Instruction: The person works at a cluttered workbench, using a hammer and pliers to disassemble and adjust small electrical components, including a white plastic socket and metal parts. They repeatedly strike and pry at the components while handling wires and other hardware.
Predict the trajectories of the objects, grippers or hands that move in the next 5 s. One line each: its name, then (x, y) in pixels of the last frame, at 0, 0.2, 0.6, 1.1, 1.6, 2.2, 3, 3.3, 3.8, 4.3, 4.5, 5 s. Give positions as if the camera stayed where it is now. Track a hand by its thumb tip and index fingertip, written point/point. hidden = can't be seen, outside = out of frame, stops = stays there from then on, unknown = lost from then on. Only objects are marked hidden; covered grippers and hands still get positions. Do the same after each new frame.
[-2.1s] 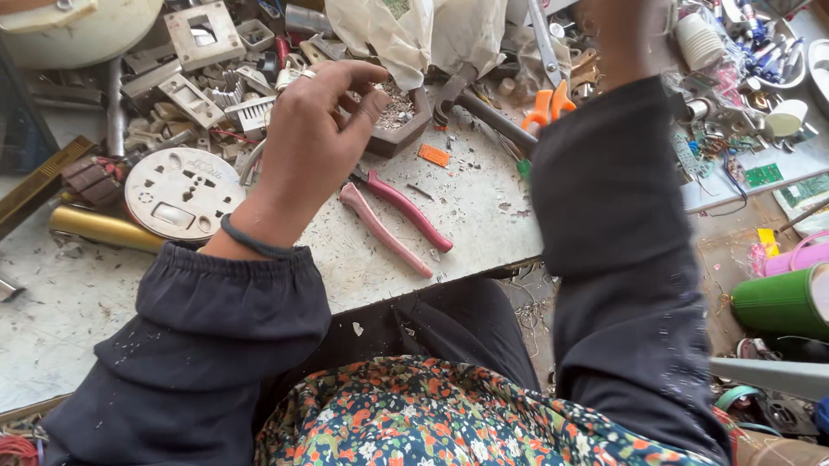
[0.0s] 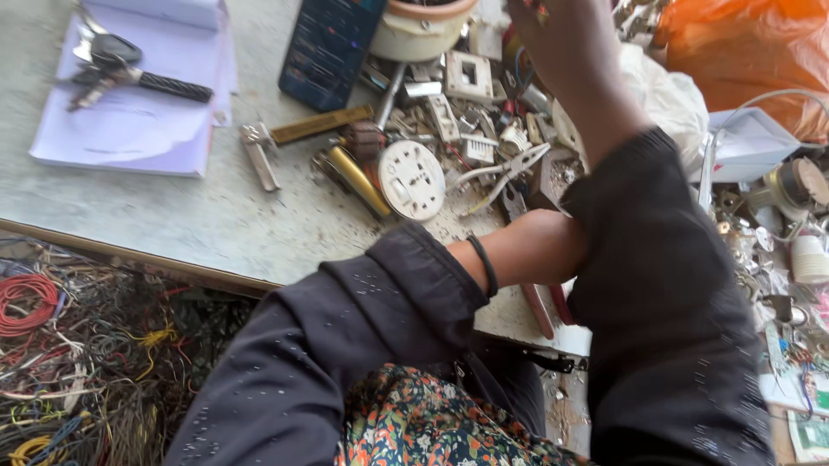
small white socket component with yellow wires: hidden hidden hidden hidden (542, 144) (542, 144) (542, 144) (542, 144) (542, 144) (543, 145) (557, 136) (610, 131)
left hand: (570, 263)/(563, 260) (560, 262)/(558, 257) (572, 171)/(575, 171) (524, 175)/(526, 141) (510, 141)/(518, 114) (528, 132)/(516, 129) (534, 131)/(536, 106) (541, 135)/(542, 113) (527, 132)/(513, 123) (522, 146)/(539, 116) (544, 137)/(565, 112) (592, 137)/(598, 112)

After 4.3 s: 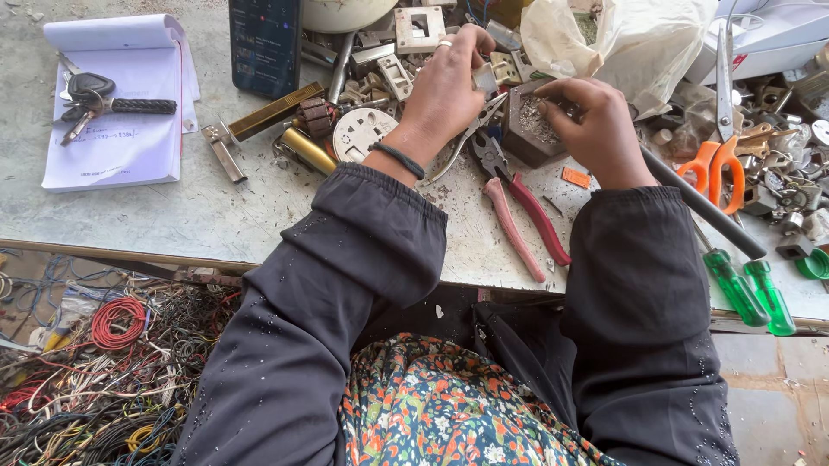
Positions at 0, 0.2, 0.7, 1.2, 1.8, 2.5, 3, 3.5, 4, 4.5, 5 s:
small white socket component with yellow wires: (484, 75) (487, 60) (515, 34) (517, 46) (525, 59) (536, 95) (537, 97) (539, 83) (552, 79) (549, 79) (539, 75)
left hand: (477, 85)/(483, 47) (490, 68)/(500, 34) (521, 49)/(516, 21) (505, 36)/(505, 15) (490, 34)/(487, 10) (543, 117)/(546, 68) (536, 97)/(531, 86) (537, 81)/(531, 71) (541, 86)/(541, 77) (544, 88)/(543, 70) (548, 86)/(533, 37)
right hand: (542, 106)/(541, 91) (545, 100)/(543, 70) (523, 108)/(550, 40) (544, 89)/(540, 59) (568, 81)/(571, 55) (567, 86)/(568, 63) (549, 101)/(549, 83) (560, 91)/(565, 71) (574, 78)/(574, 63) (585, 76)/(576, 62) (588, 74)/(593, 50)

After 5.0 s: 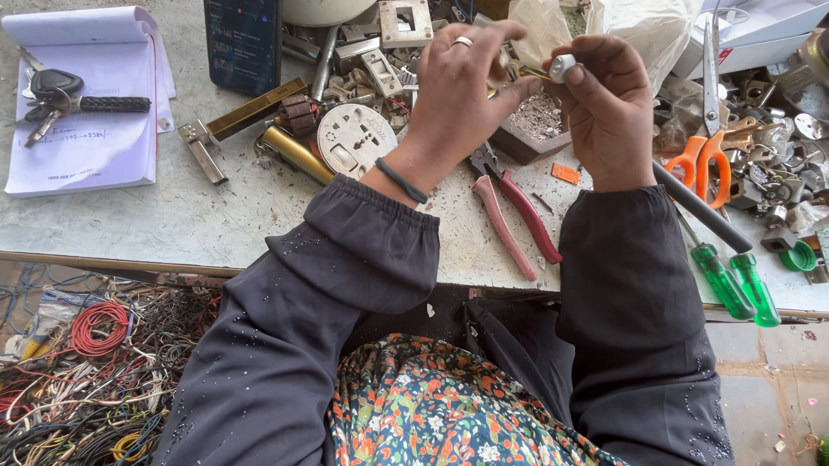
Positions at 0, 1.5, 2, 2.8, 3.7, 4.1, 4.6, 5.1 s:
silver needle-nose pliers: hidden (456, 134) (478, 82) (516, 107) (521, 97) (519, 93) (518, 93) (460, 97)
small white socket component with yellow wires: (531, 70) (534, 65) (570, 48) (545, 71) (535, 58) (536, 60) (560, 55) (492, 71)
left hand: (539, 81)/(524, 31) (452, 166)/(430, 136) (476, 106)/(461, 95) (523, 130)/(493, 124) (529, 115)/(497, 92) (522, 110)/(494, 91) (532, 109)/(504, 80) (457, 94)/(447, 75)
right hand: (579, 69)/(585, 45) (586, 67)/(586, 49) (617, 53)/(619, 37) (595, 58)/(590, 47) (583, 70)/(593, 36) (561, 75)/(581, 31) (591, 61)/(614, 28) (617, 78)/(635, 22)

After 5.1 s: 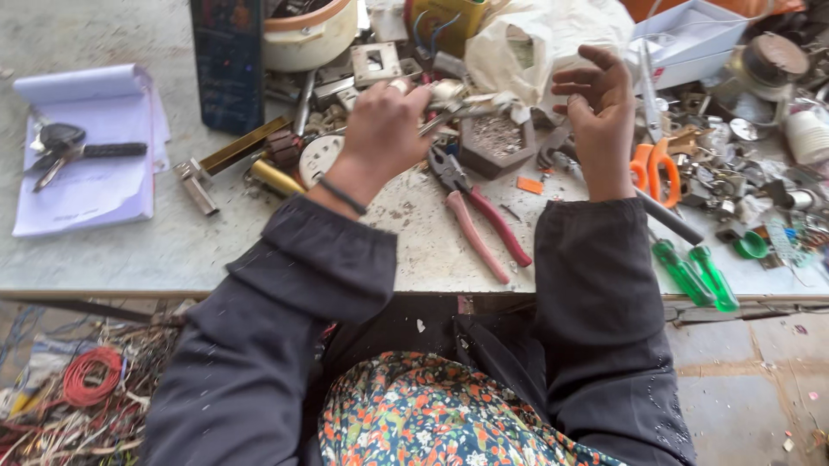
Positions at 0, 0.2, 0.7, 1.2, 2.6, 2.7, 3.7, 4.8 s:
claw hammer with black handle: (644, 203) (644, 203) (608, 170) (583, 117) (539, 138) (543, 137) (563, 134) (538, 136)
left hand: (435, 118)/(424, 103) (407, 121)/(418, 110) (417, 124)/(421, 121) stops
right hand: (574, 97)/(583, 49) (588, 106)/(590, 77) (607, 180)/(613, 160) (576, 152)/(586, 134) (548, 167)/(549, 125) (556, 166)/(558, 124) (566, 168)/(571, 125) (556, 168)/(555, 142)

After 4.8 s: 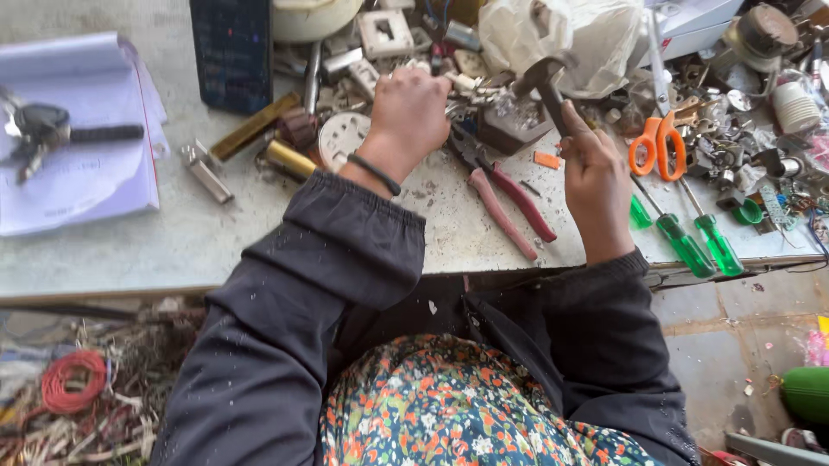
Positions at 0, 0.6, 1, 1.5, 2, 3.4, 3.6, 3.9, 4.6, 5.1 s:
claw hammer with black handle: (558, 116) (605, 106) (575, 105) hidden hidden hidden hidden hidden (590, 144) (590, 144)
silver needle-nose pliers: (456, 107) (453, 103) (463, 107) (479, 92) (509, 98) (531, 92) stops
small white socket component with yellow wires: (469, 87) (467, 87) (481, 82) (465, 87) (451, 90) (455, 90) (455, 90) (455, 90) (453, 84) (505, 67)
left hand: (430, 108)/(435, 100) (429, 112)/(432, 102) (472, 126)/(448, 101) (466, 105)/(435, 103) (467, 91)/(463, 66) (426, 29)/(415, 6) unknown
right hand: (571, 148)/(570, 122) (606, 135)/(618, 94) (569, 109)/(569, 90) (527, 95)/(517, 80) (526, 85)/(528, 69) (524, 78)/(522, 57) (521, 83)/(520, 61) (524, 83)/(524, 65) (475, 127)/(476, 96) (545, 61)/(530, 53)

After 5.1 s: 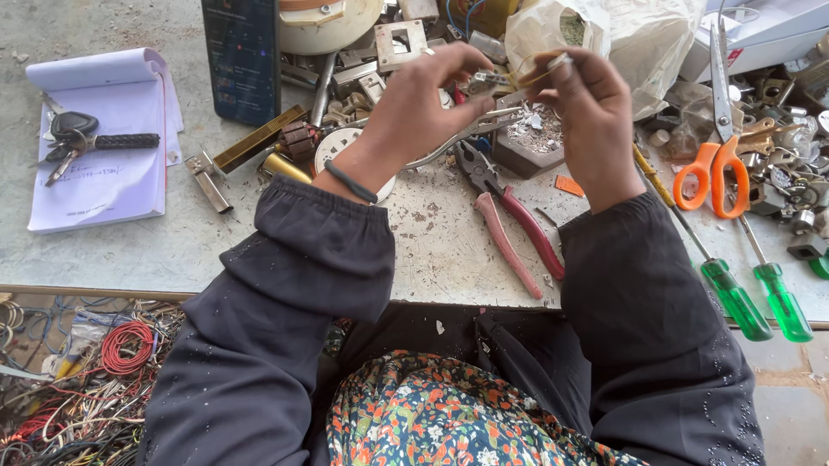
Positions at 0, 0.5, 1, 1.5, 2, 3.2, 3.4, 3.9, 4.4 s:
claw hammer with black handle: (621, 161) (621, 161) (621, 161) (672, 137) (631, 83) (590, 123) (631, 82) (601, 139) (597, 109)
small white socket component with yellow wires: (508, 78) (501, 74) (471, 80) (481, 69) (479, 84) (480, 87) (477, 87) (474, 92) (476, 78)
left hand: (492, 102)/(486, 73) (495, 89)/(491, 55) (480, 92)/(483, 60) (483, 80)/(486, 54) (482, 90)/(478, 70) (482, 95)/(481, 70) (480, 95)/(478, 71) (480, 96)/(479, 73) (477, 84)/(480, 61)
right hand: (561, 69)/(545, 60) (550, 77)/(551, 50) (623, 111)/(636, 109) (635, 128)/(656, 111) (618, 100)/(634, 54) (581, 109)/(586, 79) (610, 93)/(617, 63) (569, 117)/(580, 87) (568, 108)/(581, 73)

